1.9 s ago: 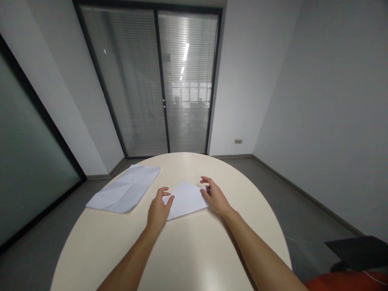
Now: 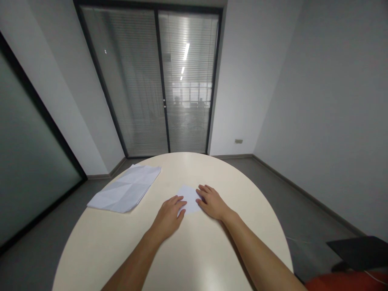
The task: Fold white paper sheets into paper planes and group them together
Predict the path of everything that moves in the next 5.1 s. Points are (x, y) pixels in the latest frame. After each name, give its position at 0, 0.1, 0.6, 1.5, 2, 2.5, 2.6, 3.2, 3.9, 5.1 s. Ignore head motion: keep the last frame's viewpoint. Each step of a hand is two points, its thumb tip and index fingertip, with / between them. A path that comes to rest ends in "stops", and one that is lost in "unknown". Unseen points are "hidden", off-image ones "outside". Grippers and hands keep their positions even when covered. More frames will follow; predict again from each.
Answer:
left hand: (183, 209)/(188, 203) (182, 208)/(187, 202) (181, 208)/(185, 203) (170, 204)/(173, 197) (169, 205)/(170, 200) (170, 205)/(173, 202) (169, 205)/(173, 203) (178, 208)/(173, 206) (180, 209)/(175, 207) (171, 202)/(171, 204)
right hand: (198, 200)/(196, 191) (199, 199)/(197, 190) (204, 195)/(205, 191) (206, 197)/(205, 193) (206, 197)/(203, 194) (206, 196)/(203, 197) (206, 196)/(204, 198) (204, 195)/(202, 197) (198, 201)/(201, 202) (207, 196)/(205, 198)

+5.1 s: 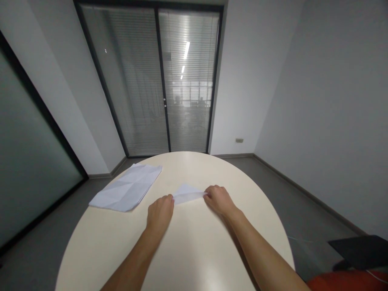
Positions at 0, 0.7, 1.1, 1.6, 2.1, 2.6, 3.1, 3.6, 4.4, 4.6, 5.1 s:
folded white paper sheet: (187, 195) (187, 194) (187, 194) (186, 195) (185, 203) (187, 205) (186, 206) (187, 204) (187, 203) stops
left hand: (172, 201)/(171, 203) (169, 203)/(170, 194) (169, 203)/(176, 197) (180, 202)/(179, 200) (180, 204)/(180, 198) (184, 209)/(186, 202) (187, 215)/(186, 205) (187, 214)/(188, 205) (187, 214)/(187, 204) (187, 212)/(187, 204) (185, 213)/(188, 207)
right hand: (207, 195)/(205, 197) (207, 193)/(203, 188) (206, 195)/(199, 190) (201, 200)/(193, 201) (195, 205)/(189, 200) (196, 202)/(191, 196) (196, 205)/(191, 198) (194, 213)/(189, 200) (198, 206)/(192, 201) (196, 208)/(191, 202) (196, 210)/(191, 205)

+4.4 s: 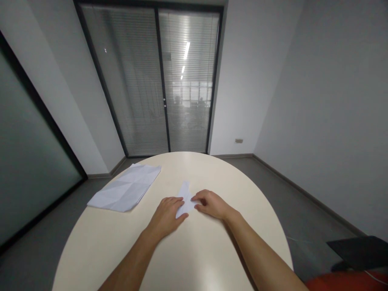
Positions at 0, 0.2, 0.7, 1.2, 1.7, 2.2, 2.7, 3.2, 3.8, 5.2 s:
folded white paper sheet: (186, 203) (186, 202) (187, 201) (188, 200) (189, 199) (190, 201) (188, 197) stops
left hand: (186, 214)/(186, 204) (186, 213)/(186, 205) (184, 213)/(187, 208) (181, 213)/(189, 210) (183, 211)/(189, 204) (181, 207)/(188, 204) (179, 201)/(180, 201) (176, 198)/(177, 198) (172, 200)/(172, 194) (173, 201)/(173, 200)
right hand: (197, 206)/(191, 201) (196, 209)/(190, 202) (195, 210)/(191, 205) (196, 211)/(192, 210) (195, 209)/(191, 210) (199, 204)/(192, 198) (199, 193)/(197, 194) (202, 192)/(197, 184) (205, 195)/(205, 176) (201, 198)/(204, 200)

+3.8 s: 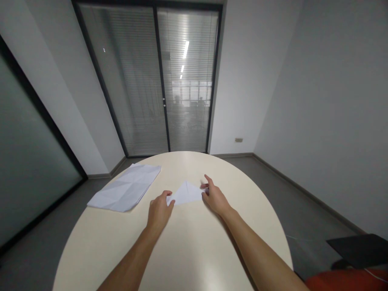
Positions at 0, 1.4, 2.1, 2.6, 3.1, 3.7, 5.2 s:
left hand: (172, 200)/(172, 194) (173, 201)/(172, 199) (175, 202)/(175, 201) (173, 202)/(177, 203) (174, 202)/(176, 204) (174, 202)/(176, 202) (173, 200)/(175, 199)
right hand: (205, 194)/(205, 175) (200, 197)/(204, 200) (202, 196)/(205, 199) (201, 196)/(203, 195) (203, 196)/(207, 198) (204, 195)/(209, 198) (202, 190)/(203, 189)

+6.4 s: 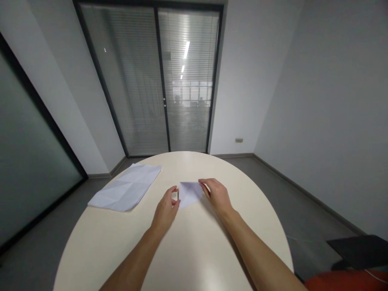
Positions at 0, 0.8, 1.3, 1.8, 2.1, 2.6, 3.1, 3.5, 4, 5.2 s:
folded white paper sheet: (189, 193) (184, 198) (186, 199) (188, 202) stops
left hand: (177, 200)/(176, 187) (174, 197)/(180, 186) (181, 201)/(184, 194) (185, 209)/(190, 200) (186, 211)/(192, 206) (188, 217)/(193, 210) (189, 222)/(193, 211) (188, 218)/(193, 209) (186, 215)/(190, 206) (186, 206)/(190, 206)
right hand: (201, 184)/(198, 182) (189, 200)/(184, 198) (190, 207)/(184, 207) (193, 199)/(186, 193) (195, 201)/(189, 192) (195, 200)/(190, 193) (194, 201)/(190, 192) (194, 203)/(191, 193) (196, 202)/(192, 197) (192, 203)/(195, 209)

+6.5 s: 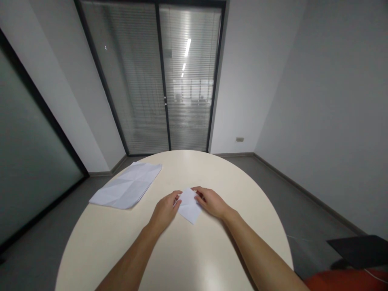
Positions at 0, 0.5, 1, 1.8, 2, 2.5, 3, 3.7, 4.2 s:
left hand: (179, 201)/(182, 194) (179, 202)/(183, 194) (179, 203)/(183, 202) (180, 204)/(186, 204) (185, 208)/(190, 203) (181, 201)/(181, 209) (182, 204)/(182, 212) (186, 205)/(187, 210) (183, 206)/(183, 215)
right hand: (197, 197)/(190, 190) (196, 199)/(188, 193) (186, 209)/(183, 194) (202, 199)/(192, 195) (196, 199)/(188, 195) (196, 200)/(190, 197) (198, 201)/(191, 200) (198, 202)/(186, 203) (199, 203)/(188, 203)

